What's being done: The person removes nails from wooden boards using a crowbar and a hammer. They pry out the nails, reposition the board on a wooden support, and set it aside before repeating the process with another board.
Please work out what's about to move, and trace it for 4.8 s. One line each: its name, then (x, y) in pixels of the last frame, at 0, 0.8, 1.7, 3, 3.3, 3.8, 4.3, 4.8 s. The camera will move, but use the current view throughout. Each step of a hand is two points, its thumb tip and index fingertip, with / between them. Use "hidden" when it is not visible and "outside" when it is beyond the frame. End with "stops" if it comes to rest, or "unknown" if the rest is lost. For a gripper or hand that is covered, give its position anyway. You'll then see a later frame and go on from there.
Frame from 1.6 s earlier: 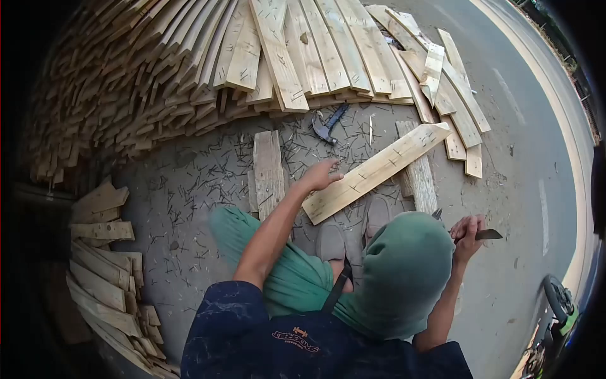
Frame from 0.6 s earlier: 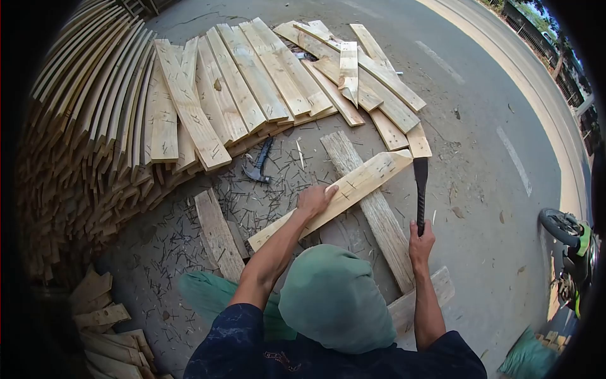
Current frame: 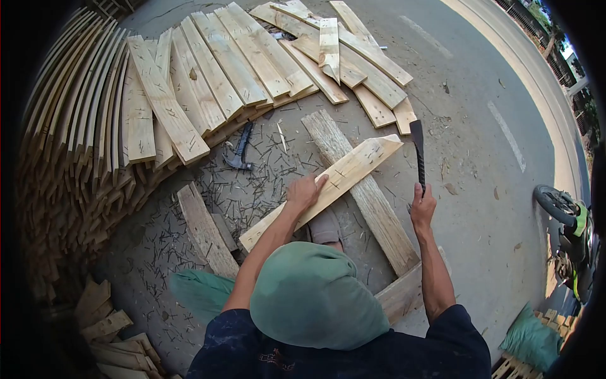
pale wooden board with a pointed end: (327, 189) (328, 188) (327, 191) (326, 91) (277, 161) (303, 181) (307, 184) (309, 186)
black steel crowbar: (420, 171) (434, 165) (392, 180) (442, 202) (408, 193) (402, 166) (420, 156) (394, 178)
left hand: (326, 178)/(312, 180) (329, 178)/(315, 184) (332, 178)/(318, 185) (314, 107)/(310, 114) (301, 167)/(295, 163) (306, 204)/(295, 166) (308, 206)/(299, 170) (309, 209)/(301, 172)
right hand: (416, 183)/(417, 192) (419, 176)/(417, 186) (397, 191)/(407, 198) (434, 213)/(426, 223) (409, 212)/(409, 223) (404, 183)/(409, 195) (409, 172)/(413, 181) (397, 189)/(404, 196)

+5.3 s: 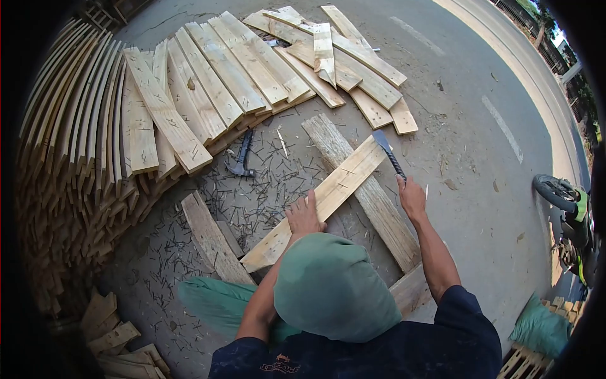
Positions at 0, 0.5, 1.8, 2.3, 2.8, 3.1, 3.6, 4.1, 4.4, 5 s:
black steel crowbar: (397, 167) (393, 171) (417, 175) (479, 195) (419, 178) (414, 165) (407, 162) (402, 158) (397, 144) (347, 182)
left hand: (323, 229)/(310, 194) (325, 225)/(311, 189) (329, 231)/(310, 195) (325, 232)/(315, 208) (320, 230)/(303, 193) (316, 229)/(303, 201) stops
right hand: (403, 177)/(411, 184) (400, 186)/(409, 192) (411, 189)/(412, 200) (471, 185)/(465, 198) (437, 148)/(430, 166) (431, 134)/(424, 153) (422, 129)/(415, 148) (416, 125)/(412, 143) (413, 102)/(410, 122) (323, 146)/(345, 157)

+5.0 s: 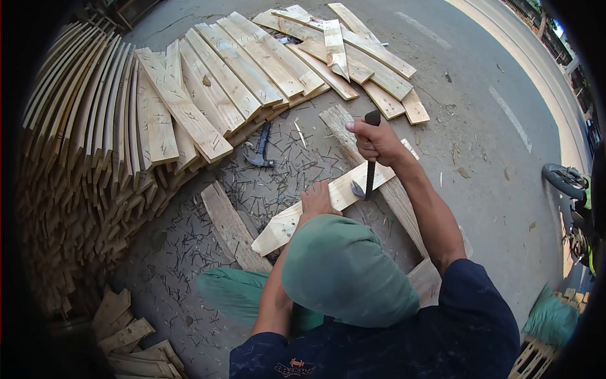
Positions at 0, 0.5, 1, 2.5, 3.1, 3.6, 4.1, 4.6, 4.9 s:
black steel crowbar: (371, 159) (423, 147) (423, 143) (421, 134) (396, 173) (430, 144) (431, 144) (358, 187) (427, 191)
right hand: (348, 126)/(369, 136) (437, 103)/(441, 124) (439, 100)/(441, 120) (432, 95)/(435, 113) (366, 136)/(386, 145) (439, 102)/(445, 120) (444, 103)/(448, 121) (325, 195)/(342, 195) (406, 171)/(418, 181)

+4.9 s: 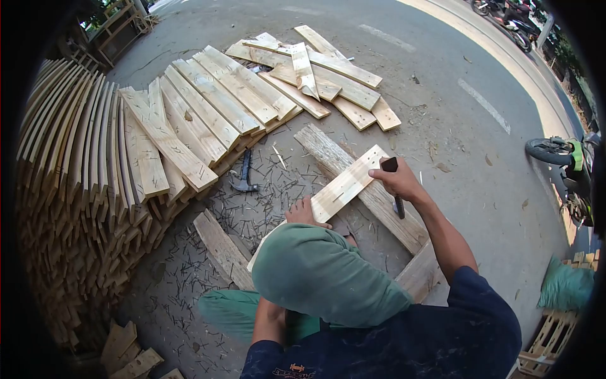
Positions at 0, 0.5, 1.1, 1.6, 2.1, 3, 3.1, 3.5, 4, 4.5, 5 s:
pale wooden board with a pointed end: (322, 206) (340, 180) (246, 187) (300, 202) (308, 205) (331, 214) stops
black steel crowbar: (395, 187) (426, 194) (417, 195) (406, 194) (398, 190) (334, 186) (337, 185) (325, 197) (327, 185) (363, 166) (316, 199)
left hand: (330, 228)/(307, 198) (332, 187)/(322, 180) (235, 190)/(225, 196) (311, 219)/(306, 224) (297, 222)/(290, 194) (330, 235)/(308, 221) (328, 237)/(306, 223) (324, 238)/(303, 230) (319, 235)/(300, 235) unknown
right hand: (372, 172)/(385, 180) (416, 189)/(423, 200) (409, 174)/(416, 189) (399, 168)/(405, 181) (415, 155)/(418, 171) (302, 181)/(317, 185) (307, 182)/(322, 185) (284, 210)/(295, 207) (302, 165)/(317, 177) (359, 128)/(369, 142) (285, 204)/(296, 204)

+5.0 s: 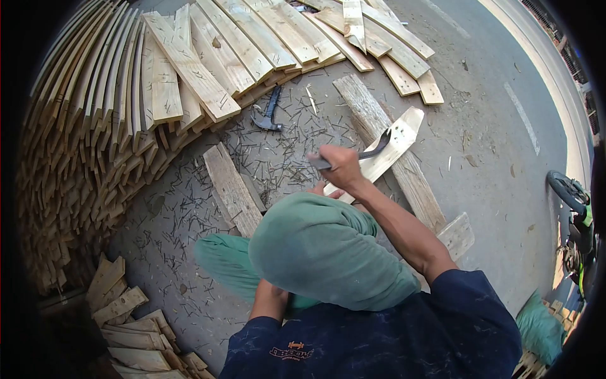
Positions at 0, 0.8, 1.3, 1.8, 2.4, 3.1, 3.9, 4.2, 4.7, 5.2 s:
pale wooden board with a pointed end: (358, 178) (355, 177) (354, 180) (354, 178) (354, 178) (350, 175) (255, 120) (274, 149) (364, 111) (394, 43)
black steel crowbar: (355, 156) (423, 135) (415, 120) (391, 143) (425, 127) (421, 170) hidden hidden hidden (369, 152)
left hand: (342, 191)/(321, 189) (338, 200)/(317, 198) (336, 201)/(316, 200) (341, 192)/(321, 191) (343, 192)/(322, 191) (335, 201)/(318, 201) (227, 194)/(192, 202) (271, 210)/(229, 193) (273, 144)/(242, 111) (497, 361)/(486, 310)
right hand: (318, 153)/(330, 156) (434, 97)/(438, 113) (416, 85)/(421, 105) (377, 117)/(390, 137) (433, 90)/(440, 108) (402, 133)/(416, 149) (381, 143)/(408, 114) (399, 171)/(424, 142) (409, 171)/(414, 178) (411, 73)/(413, 80)

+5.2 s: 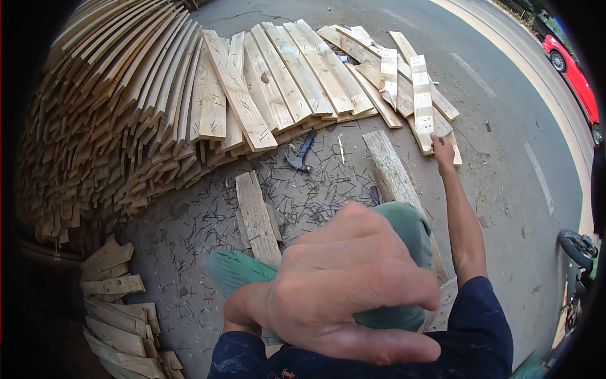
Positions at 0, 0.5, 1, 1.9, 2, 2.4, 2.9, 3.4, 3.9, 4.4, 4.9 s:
black steel crowbar: (376, 196) (376, 196) (376, 196) (376, 196) (376, 196) (376, 196) (376, 196) (376, 196) (378, 217) (383, 219) (379, 192)
long narrow pale wooden board: (280, 73) (280, 73) (280, 73) (283, 73) (282, 72) (284, 73) (283, 165) (334, 128) (357, 160) (352, 166) (340, 172)
left hand: (437, 347)/(423, 296) (385, 132)/(392, 152) (349, 116)/(348, 123) (297, 113)/(306, 118) (298, 112)/(305, 117) (304, 118)/(306, 127) (306, 293)/(309, 292) (253, 256)/(250, 247) (269, 211)/(251, 189) (296, 213)/(291, 186) (319, 198)/(305, 169)
right hand: (431, 134)/(433, 141) (409, 171)/(414, 170) (406, 163)/(411, 164) (406, 165)/(412, 167) (405, 165)/(412, 167) (406, 166)/(413, 168) (286, 169)/(280, 176) (315, 151)/(313, 145) (384, 233)/(393, 232) (383, 240)/(391, 239) (379, 213)/(384, 220)

